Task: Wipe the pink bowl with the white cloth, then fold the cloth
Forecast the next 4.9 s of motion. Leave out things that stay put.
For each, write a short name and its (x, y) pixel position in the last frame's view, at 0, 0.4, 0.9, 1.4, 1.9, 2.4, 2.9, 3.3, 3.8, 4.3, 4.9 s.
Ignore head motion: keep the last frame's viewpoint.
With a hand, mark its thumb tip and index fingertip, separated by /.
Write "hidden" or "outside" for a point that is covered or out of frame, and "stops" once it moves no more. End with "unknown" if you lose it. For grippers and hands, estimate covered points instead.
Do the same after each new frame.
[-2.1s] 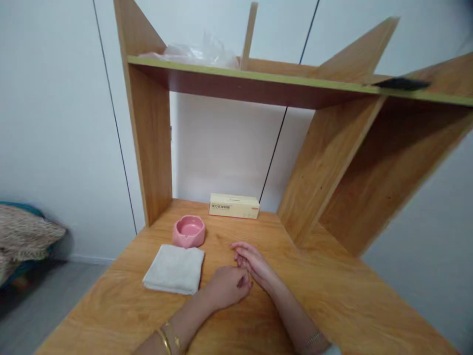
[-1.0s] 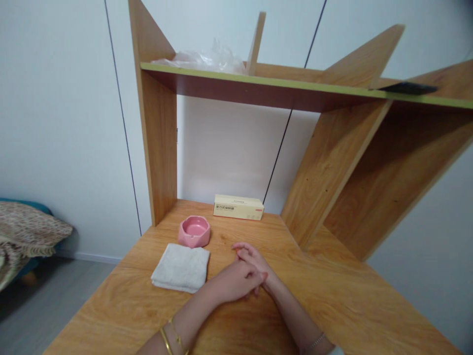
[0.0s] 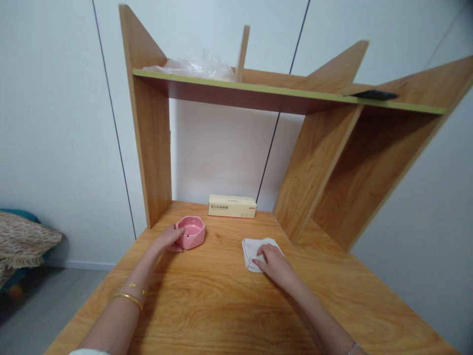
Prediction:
pink bowl: (191, 233) (209, 230) (220, 248) (228, 246) (228, 244) (228, 236) (227, 239) (228, 241) (226, 239) (230, 236) (225, 243)
white cloth: (259, 253) (258, 245) (232, 237) (240, 243) (240, 244) (243, 249) stops
left hand: (187, 231)/(183, 229) (203, 230)/(200, 224) (216, 248)/(217, 228) (227, 251)/(222, 226) (227, 258)/(219, 228) (235, 254)/(215, 224) (229, 256)/(218, 221) (230, 253)/(220, 223) (227, 252)/(219, 223) (232, 251)/(215, 222) (224, 254)/(218, 226)
right hand: (257, 258)/(259, 256) (260, 226)/(262, 229) (235, 234)/(236, 235) (241, 242)/(241, 231) (242, 241)/(247, 226) (245, 240)/(246, 226) (243, 240)/(251, 221) (244, 240)/(247, 225) (243, 239)/(251, 222) (246, 240)/(247, 226) (241, 241)/(249, 223)

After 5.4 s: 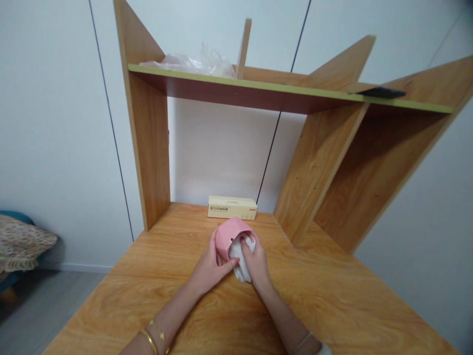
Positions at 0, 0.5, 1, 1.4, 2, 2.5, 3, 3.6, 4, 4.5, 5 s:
pink bowl: (231, 238) (225, 246) (230, 243) (228, 237) (229, 243) (225, 240) (229, 247) (223, 244) (229, 249) (224, 240) (228, 247)
left hand: (234, 257)/(215, 226) (225, 256)/(217, 228) (232, 257)/(219, 227) (230, 255)/(216, 225) (229, 256)/(216, 225) (226, 253)/(216, 227) (230, 258)/(220, 228) (222, 252)/(214, 227) (229, 258)/(221, 229) (224, 250)/(215, 229) (228, 256)/(219, 229)

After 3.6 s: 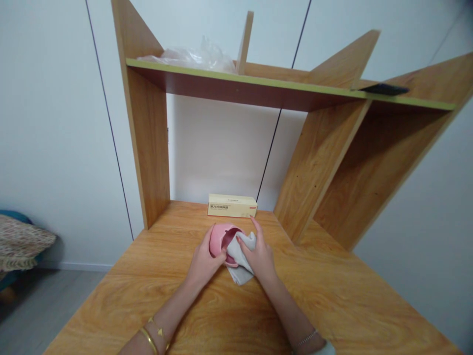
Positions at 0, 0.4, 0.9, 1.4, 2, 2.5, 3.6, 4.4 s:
pink bowl: (224, 242) (230, 247) (225, 238) (229, 245) (226, 244) (229, 250) (230, 251) (229, 243)
white cloth: (239, 257) (243, 260) (239, 260) (243, 263) (240, 262) (244, 264) (246, 269) (244, 265)
left hand: (223, 250)/(215, 225) (230, 256)/(222, 227) (226, 248)/(216, 227) (229, 254)/(220, 227) (224, 249)/(217, 230) (227, 255)/(221, 234) (230, 261)/(225, 231) (228, 252)/(220, 229)

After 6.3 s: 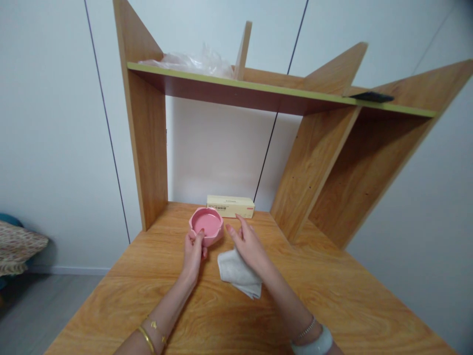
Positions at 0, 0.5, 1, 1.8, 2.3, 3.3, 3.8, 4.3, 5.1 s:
pink bowl: (206, 226) (258, 217) (277, 247) stops
white cloth: (239, 272) (239, 272) (239, 272) (237, 266) (242, 261) (250, 267) (244, 298) (247, 302) (251, 303)
left hand: (203, 231)/(199, 239) (225, 246)/(222, 233) (224, 249)/(228, 248) (220, 246)/(224, 255) (218, 248)/(221, 245) (221, 272)/(229, 262) (214, 276)/(224, 279) (221, 272)/(225, 271) (246, 307)/(254, 301)
right hand: (228, 229)/(235, 214) (274, 225)/(265, 219) (292, 249)/(286, 252) (241, 267)/(242, 264) (248, 242)/(250, 244) (284, 235)/(288, 239) (292, 293)/(301, 310) (285, 281)/(284, 279) (291, 290)/(301, 298)

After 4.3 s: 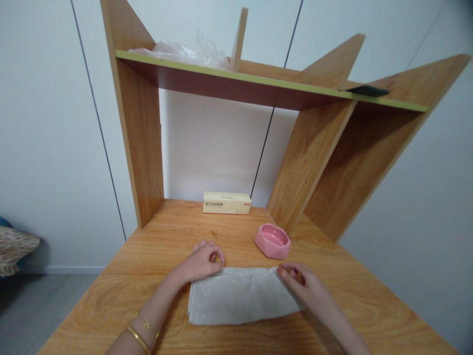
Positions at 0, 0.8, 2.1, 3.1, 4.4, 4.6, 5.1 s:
white cloth: (244, 295) (248, 296) (212, 294) (287, 281) stops
left hand: (218, 267)/(222, 266) (243, 300)/(250, 294) (206, 240)/(207, 247) (210, 244)/(212, 250) (216, 256)/(219, 257) stops
right hand: (281, 273)/(280, 272) (287, 282)/(296, 289) (226, 288)/(218, 279) (297, 262)/(296, 254) (221, 256)/(217, 259) stops

